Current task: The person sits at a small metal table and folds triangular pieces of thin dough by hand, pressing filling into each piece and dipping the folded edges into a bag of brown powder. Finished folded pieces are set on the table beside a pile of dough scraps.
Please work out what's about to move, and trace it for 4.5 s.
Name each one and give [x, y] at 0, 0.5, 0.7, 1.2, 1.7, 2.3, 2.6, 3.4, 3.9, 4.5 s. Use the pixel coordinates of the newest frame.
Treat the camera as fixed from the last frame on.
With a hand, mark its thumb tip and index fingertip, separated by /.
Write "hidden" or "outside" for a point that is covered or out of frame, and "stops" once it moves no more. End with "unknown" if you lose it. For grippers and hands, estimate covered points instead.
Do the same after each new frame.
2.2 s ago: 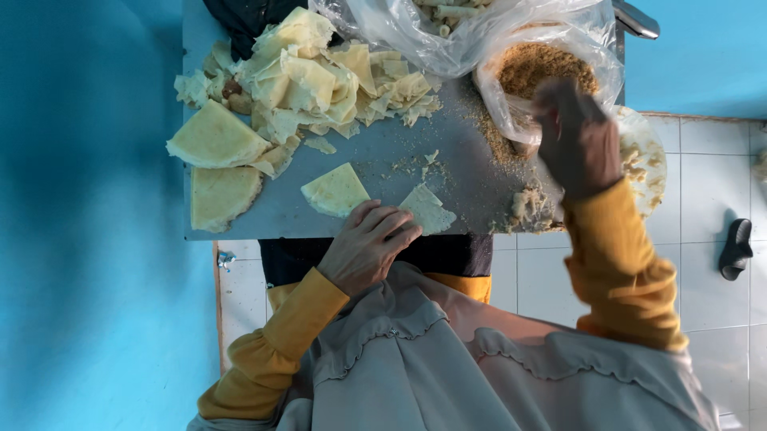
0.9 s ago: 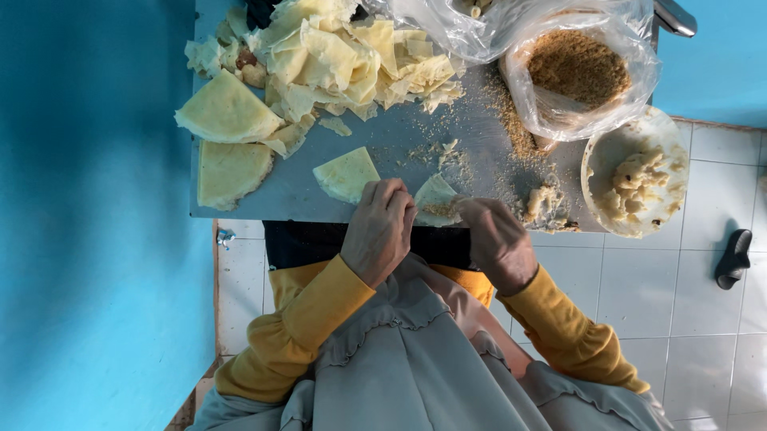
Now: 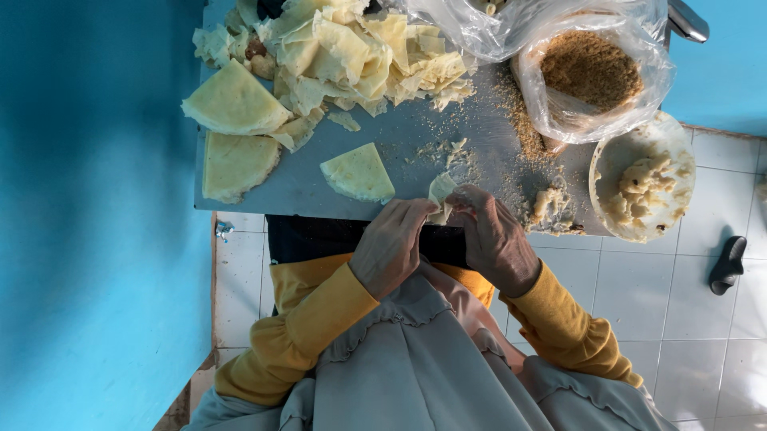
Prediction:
thin triangular dough wrapper: [441, 199] [443, 201] [445, 199] [446, 201] [444, 202] [445, 204] [448, 200] [447, 191] stops
left hand: [420, 222]/[432, 206] [424, 231]/[438, 212] [426, 236]/[445, 211] [423, 237]/[442, 213] [423, 239]/[443, 215] [423, 238]/[444, 214] [423, 234]/[445, 209] [437, 218]/[448, 200] [449, 218]/[450, 207] [441, 214]/[443, 203]
right hand: [465, 214]/[459, 192] [461, 217]/[457, 198] [467, 211]/[473, 190] [470, 194]/[471, 181] [465, 195]/[465, 175] [481, 210]/[474, 188] [479, 200]/[486, 175] [455, 214]/[461, 183] [465, 213]/[470, 183] [460, 208]/[468, 183]

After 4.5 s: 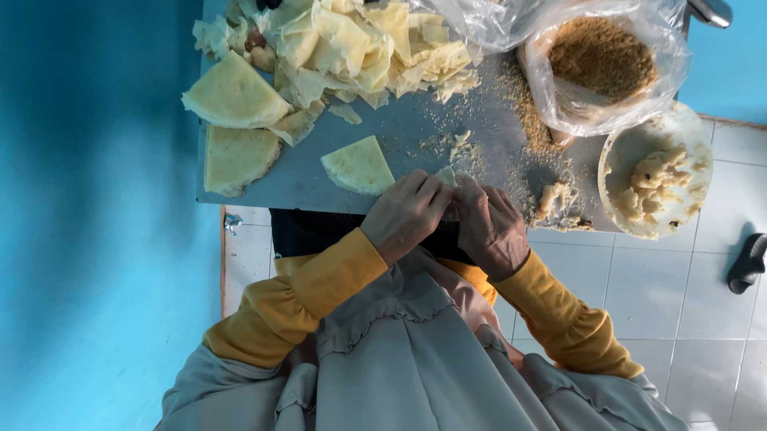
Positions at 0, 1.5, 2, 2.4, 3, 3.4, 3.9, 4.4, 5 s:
thin triangular dough wrapper: [447, 182] hidden [447, 160] hidden hidden hidden hidden hidden hidden
thin triangular dough wrapper: [358, 166] [358, 166] [358, 166] [355, 157] [431, 122] [436, 183] [437, 182] [431, 187] [431, 182]
left hand: [437, 207]/[439, 196] [446, 190]/[438, 160] [346, 165]/[349, 126] [317, 163]/[324, 122] [357, 185]/[354, 174] [411, 213]/[416, 185] [423, 211]/[430, 191] [410, 216]/[416, 195] [408, 208]/[413, 190]
right hand: [455, 201]/[462, 174] [471, 195]/[470, 155] [461, 157]/[473, 113] [390, 179]/[382, 138] [450, 122]/[460, 81] [486, 212]/[476, 196] [589, 228]/[569, 201] [448, 190]/[426, 156] [507, 169]/[480, 154]

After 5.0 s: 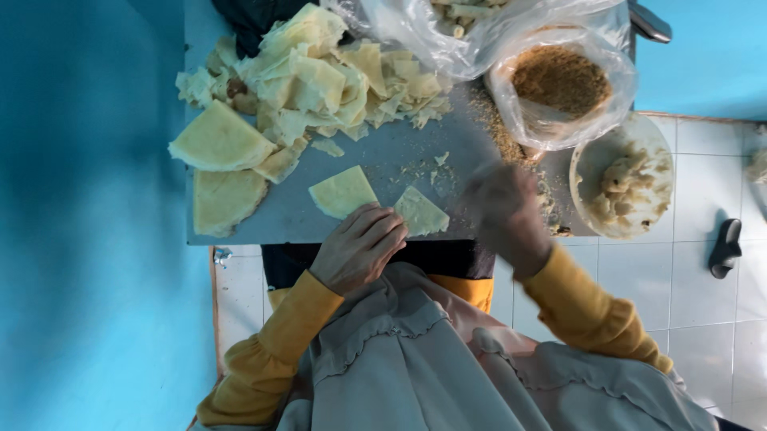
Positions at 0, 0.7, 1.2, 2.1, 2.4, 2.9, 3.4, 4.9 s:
left hand: [401, 245]/[404, 228] [399, 233]/[387, 219] [396, 234]/[389, 226] [398, 255]/[415, 233] [407, 255]/[415, 234] [413, 240]/[416, 224] [413, 218]/[415, 214] [367, 216]/[352, 176]
right hand: [489, 201]/[463, 190] [545, 88]/[559, 85] [436, 250]/[425, 229] [460, 228]/[448, 207] [436, 239]/[432, 217] [429, 228]/[425, 198] [435, 222]/[430, 184] [429, 201]/[425, 164]

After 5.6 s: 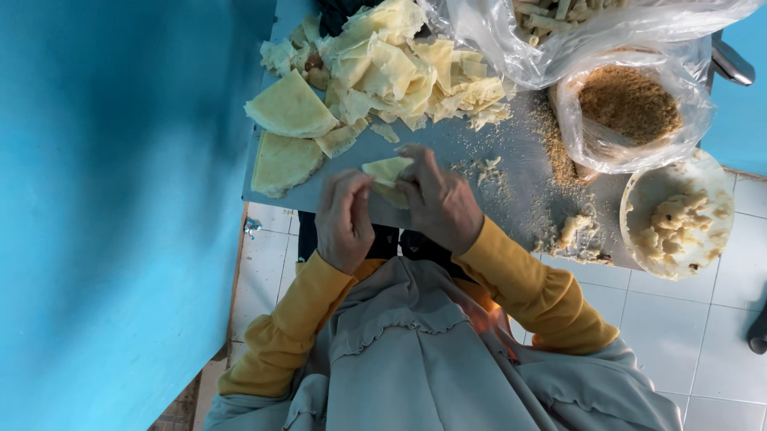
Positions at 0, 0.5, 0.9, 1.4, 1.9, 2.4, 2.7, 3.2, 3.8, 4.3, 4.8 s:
thin triangular dough wrapper: [387, 174] [481, 147] [467, 207] [473, 209] [462, 217] [462, 214] [456, 214] [466, 208] stops
left hand: [367, 190]/[372, 177] [401, 204]/[400, 188] [441, 235]/[446, 219] [453, 228]/[452, 220] [442, 237]/[447, 224] [438, 236]/[443, 222] [439, 234]/[443, 220] [445, 230]/[449, 217] stops
right hand: [402, 185]/[405, 153] [498, 169]/[499, 160] [567, 233]/[555, 207] [594, 264]/[579, 230] [488, 227]/[465, 197] [491, 212]/[475, 194] [475, 213]/[458, 185] [620, 132]/[592, 125] [608, 121]/[621, 109] [474, 243]/[479, 223] [493, 237]/[486, 225]

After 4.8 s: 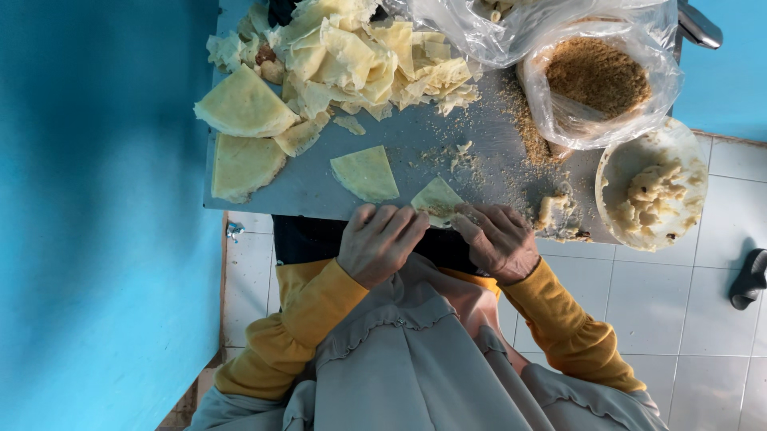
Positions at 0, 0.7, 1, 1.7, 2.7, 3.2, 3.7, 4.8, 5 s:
thin triangular dough wrapper: [367, 174] [367, 174] [367, 174] [367, 174] [367, 174] [367, 174] [367, 174] [420, 205] [432, 202]
left hand: [414, 227]/[420, 216] [427, 219]/[426, 212] [425, 228]/[430, 211] [424, 218]/[427, 205] [424, 233]/[422, 203] [435, 203]/[418, 152] [343, 207]/[350, 176] [380, 218]/[379, 192] [411, 241]/[418, 217]
right hand: [468, 228]/[459, 216] [445, 216]/[451, 190] [453, 215]/[452, 191] [445, 220]/[450, 194] [444, 226]/[452, 196] [451, 215]/[456, 173] [499, 135]/[478, 78] [447, 213]/[439, 195] [483, 207]/[446, 184]

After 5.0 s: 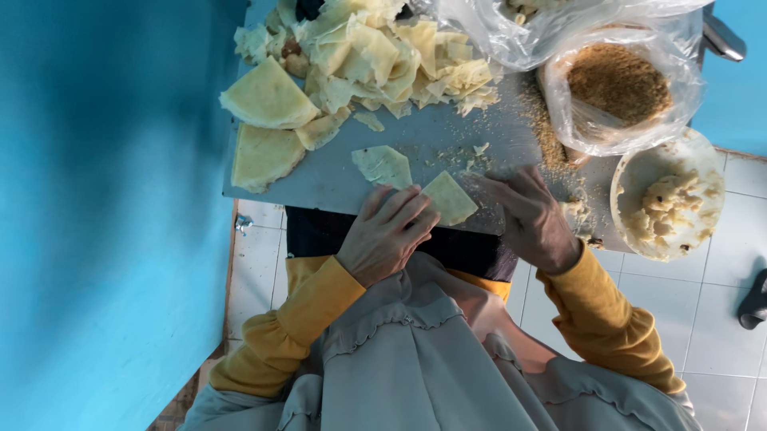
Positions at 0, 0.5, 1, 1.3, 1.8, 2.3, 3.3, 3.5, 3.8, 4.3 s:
left hand: [426, 235]/[434, 211] [423, 232]/[437, 212] [421, 232]/[436, 214] [422, 231]/[439, 214] [426, 211]/[426, 195] [430, 206]/[421, 193] [433, 227]/[443, 206] [426, 228]/[443, 203] [424, 224]/[438, 204] [431, 219]/[440, 200]
right hand: [500, 204]/[465, 179] [476, 199]/[461, 160] [475, 199]/[447, 170] [479, 201]/[465, 175] [602, 92]/[598, 78] [583, 102]/[600, 89] [475, 211]/[476, 195] [478, 212]/[470, 191] [452, 221]/[454, 195] [455, 201]/[457, 175]

